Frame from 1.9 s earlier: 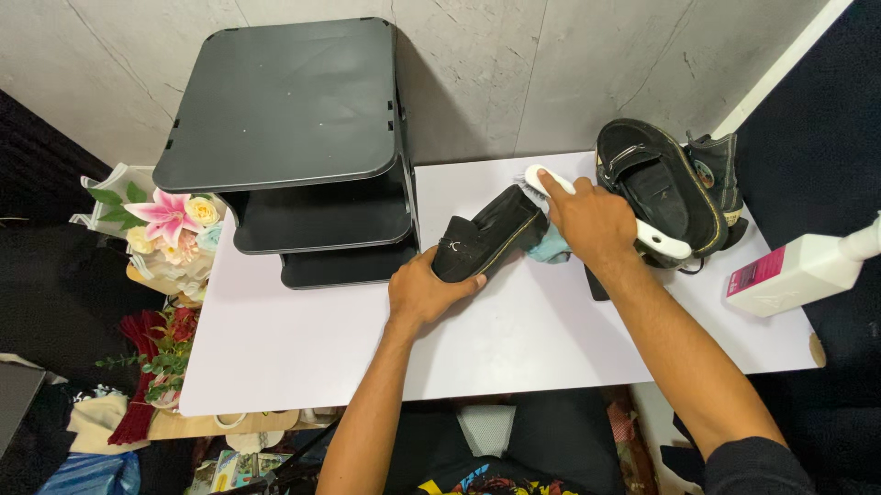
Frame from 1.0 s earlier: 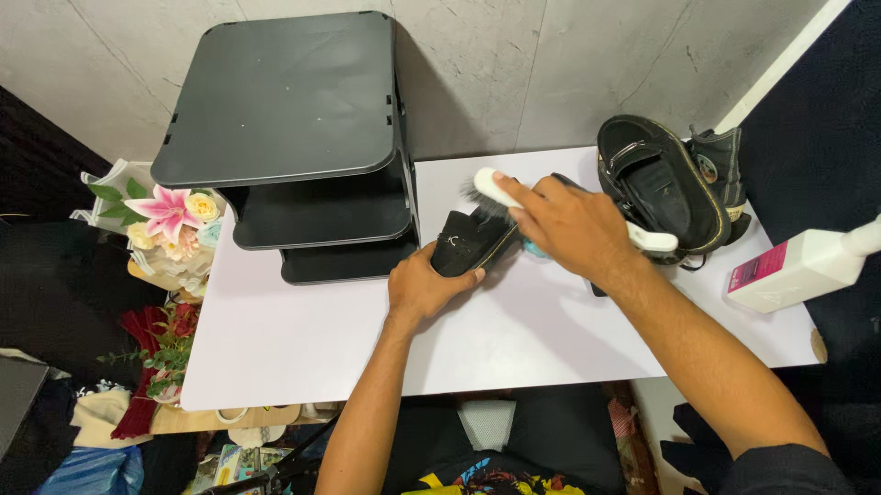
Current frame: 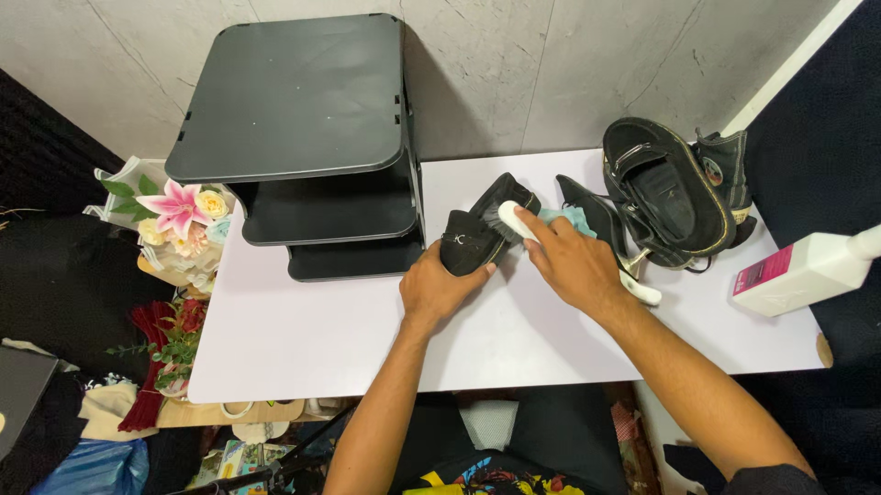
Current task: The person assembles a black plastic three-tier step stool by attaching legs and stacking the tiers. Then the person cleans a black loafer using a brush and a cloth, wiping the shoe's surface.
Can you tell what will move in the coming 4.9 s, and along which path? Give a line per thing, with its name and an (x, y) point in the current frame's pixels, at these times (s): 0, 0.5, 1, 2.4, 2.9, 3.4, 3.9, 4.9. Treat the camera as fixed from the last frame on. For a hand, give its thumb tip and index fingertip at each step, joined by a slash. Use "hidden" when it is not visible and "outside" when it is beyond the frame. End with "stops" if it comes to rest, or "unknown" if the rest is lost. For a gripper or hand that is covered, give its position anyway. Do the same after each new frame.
black loafer with metal buckle: (485, 228) (485, 206) (492, 221) (492, 222) (490, 223) (498, 238) (496, 230) (493, 229)
white scrub brush: (573, 253) (546, 264) (541, 270) (548, 302) (550, 294) (549, 275) (547, 269) (551, 284)
left hand: (492, 271)/(449, 248) (509, 249)/(446, 216) (478, 212)/(477, 194) (460, 221)/(472, 204) (456, 222)/(471, 208) (494, 244)/(482, 220) (488, 230)/(479, 215) (486, 229)/(478, 215)
right hand: (526, 249)/(518, 211) (524, 238)/(533, 200) (521, 252)/(525, 215) (513, 305)/(493, 272) (514, 296)/(498, 258) (536, 249)/(545, 216) (529, 236)/(538, 204) (536, 264)/(537, 230)

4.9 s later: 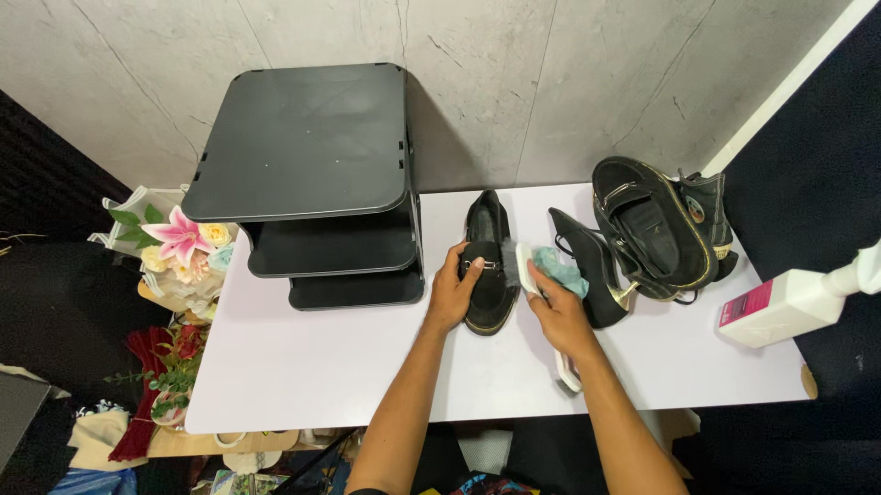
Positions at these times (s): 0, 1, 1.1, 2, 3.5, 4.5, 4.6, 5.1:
black loafer with metal buckle: (489, 261) (490, 263) (490, 265) (489, 266) (489, 264) (484, 269) (484, 269) (468, 266)
white scrub brush: (545, 316) (539, 276) (536, 271) (531, 248) (564, 259) (541, 224) (539, 227) (532, 220)
left hand: (481, 261)/(475, 247) (481, 262)/(475, 248) (480, 262)/(475, 248) (482, 263)/(477, 251) (479, 261)/(475, 248) (474, 265)/(467, 262) (473, 267)/(466, 263) (455, 263)/(449, 256)
right hand: (530, 296)/(531, 262) (525, 255)/(526, 221) (521, 253)/(522, 220) (524, 228)/(531, 198) (550, 241)/(552, 207) (536, 226)/(529, 200) (534, 232)/(523, 213) (630, 257)/(639, 243)

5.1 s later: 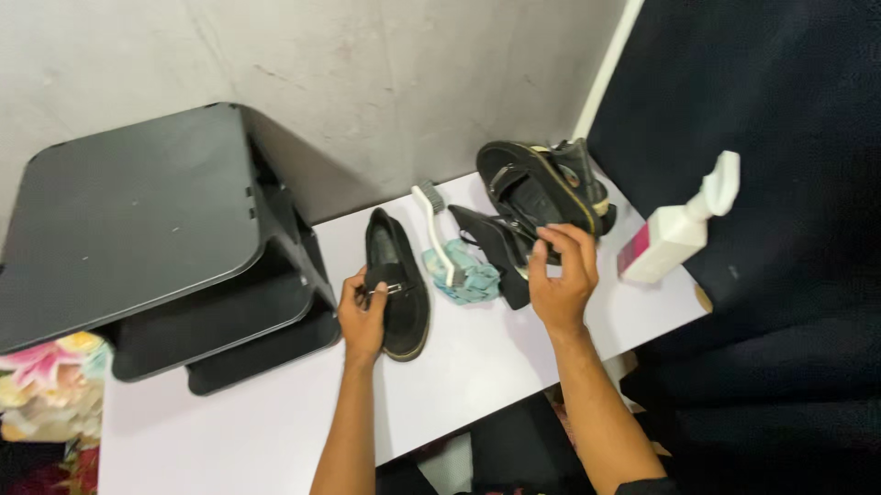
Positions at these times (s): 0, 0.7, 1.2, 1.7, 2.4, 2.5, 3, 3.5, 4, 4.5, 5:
black loafer with metal buckle: (396, 285) (407, 275) (415, 277) (421, 274) (415, 275) stops
white spray bottle with pink label: (668, 237) (688, 213) (685, 224) (531, 298) (475, 313) (476, 315) (511, 343) (512, 369) (627, 271) (651, 240) (644, 242)
left hand: (383, 285)/(375, 279) (389, 273)/(383, 268) (392, 261)/(390, 267) (397, 265)/(396, 268) (394, 267)/(393, 276) (394, 267)/(394, 276) (394, 263)/(395, 274) (373, 267)/(394, 263) (390, 264)/(391, 270) stops
right hand: (539, 244)/(543, 230) (687, 183)/(733, 159) (690, 185)/(722, 165) (526, 228)/(524, 223) (465, 237)/(465, 240) (463, 240)/(465, 242) (473, 267)/(474, 269) (464, 306)/(459, 296) (657, 219)/(673, 201) (685, 211)/(712, 191) (544, 254)/(552, 242)

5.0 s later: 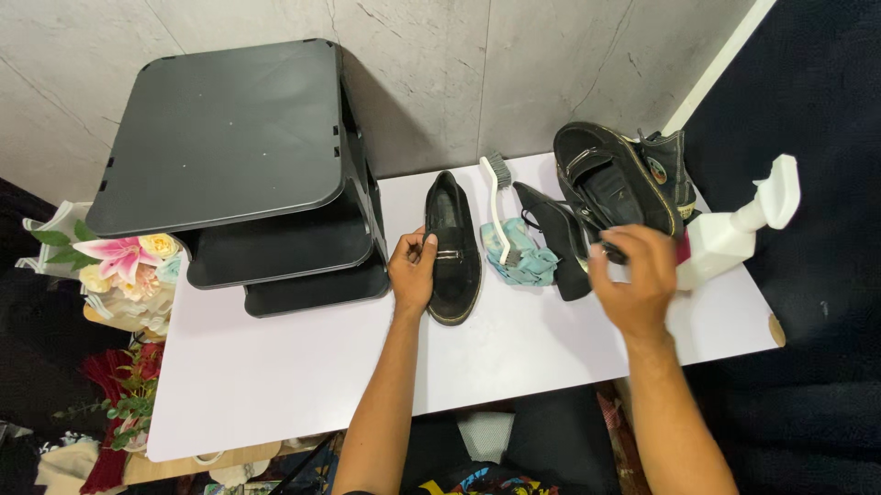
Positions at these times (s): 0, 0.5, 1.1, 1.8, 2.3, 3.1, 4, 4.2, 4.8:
light blue cloth: (520, 254) (504, 244) (515, 238) (482, 246) (456, 254) (476, 242) (475, 275) (490, 254) (488, 252)
left hand: (433, 238)/(432, 243) (431, 241)/(431, 246) (434, 240)/(432, 247) (436, 241)/(431, 249) (436, 240)/(431, 248) (447, 254)/(429, 226) (462, 270)/(451, 256) stops
right hand: (599, 248)/(611, 236) (520, 277)/(515, 232) (516, 266)/(512, 241) (482, 288)/(465, 260) (475, 289)/(458, 264) (486, 273)/(477, 252) (483, 295)/(471, 280) (489, 274)/(488, 258) (495, 270)/(489, 255)

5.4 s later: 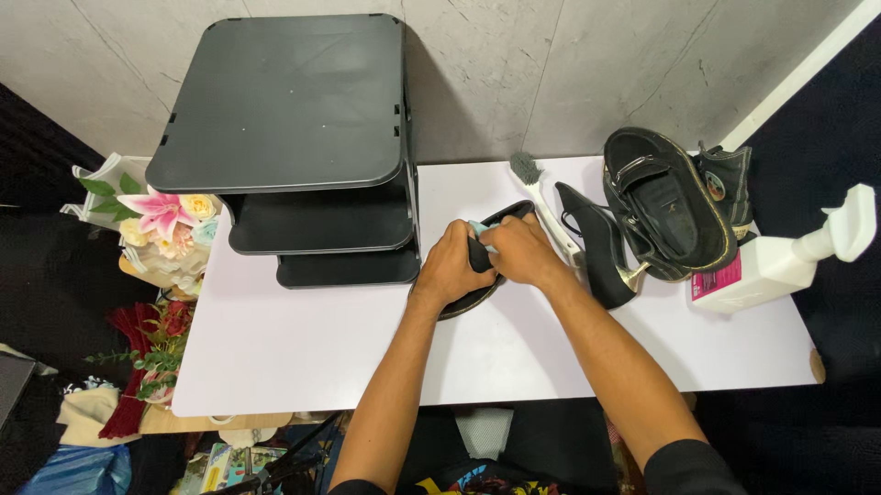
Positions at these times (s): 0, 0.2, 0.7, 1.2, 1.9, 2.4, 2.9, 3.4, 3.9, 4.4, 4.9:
black loafer with metal buckle: (476, 258) (484, 255) (483, 257) (484, 254) (495, 244) (543, 233) (518, 260) (485, 264) (486, 257) (483, 252) (494, 244)
light blue cloth: (482, 235) (524, 205) (504, 253) (544, 221) (545, 271) (592, 280) (606, 229) (523, 214) (532, 205) (529, 212) (474, 290)
left hand: (497, 276)/(469, 240) (498, 276)/(469, 236) (501, 278)/(471, 237) (500, 275)/(470, 235) (502, 225)/(467, 226) (523, 237)/(488, 219) (521, 275)/(485, 256) (498, 245)/(464, 252) (493, 242)/(463, 257) (486, 236)/(466, 263) (498, 238)/(478, 242)
right hand: (493, 253)/(487, 244) (535, 208)/(538, 195) (518, 290)/(510, 269) (533, 247)/(538, 221) (525, 284)/(549, 251) (578, 260)/(605, 221) (604, 221)/(621, 183) (523, 271)/(513, 227) (540, 250)/(533, 213) (540, 254)/(527, 219) (497, 301)/(484, 297)

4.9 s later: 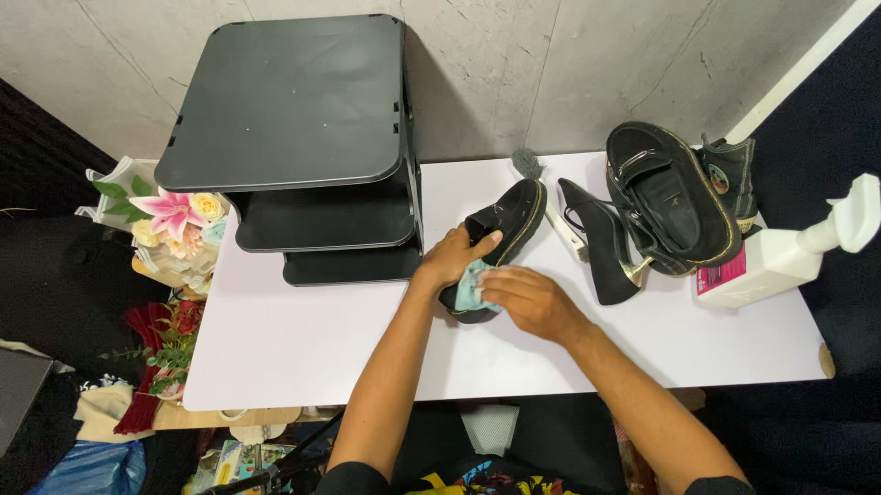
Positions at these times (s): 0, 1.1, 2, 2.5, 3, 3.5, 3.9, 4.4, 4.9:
light blue cloth: (475, 286) (527, 182) (539, 195) (537, 198) (522, 190) (534, 207) (531, 202) (562, 215) (541, 224)
right hand: (498, 297)/(485, 293) (549, 205)/(535, 181) (536, 231)/(530, 205) (540, 233)/(531, 212) (525, 226)/(514, 204) (529, 230)/(527, 217) (526, 224)/(528, 216) (558, 221)/(564, 205) (527, 225)/(526, 212)

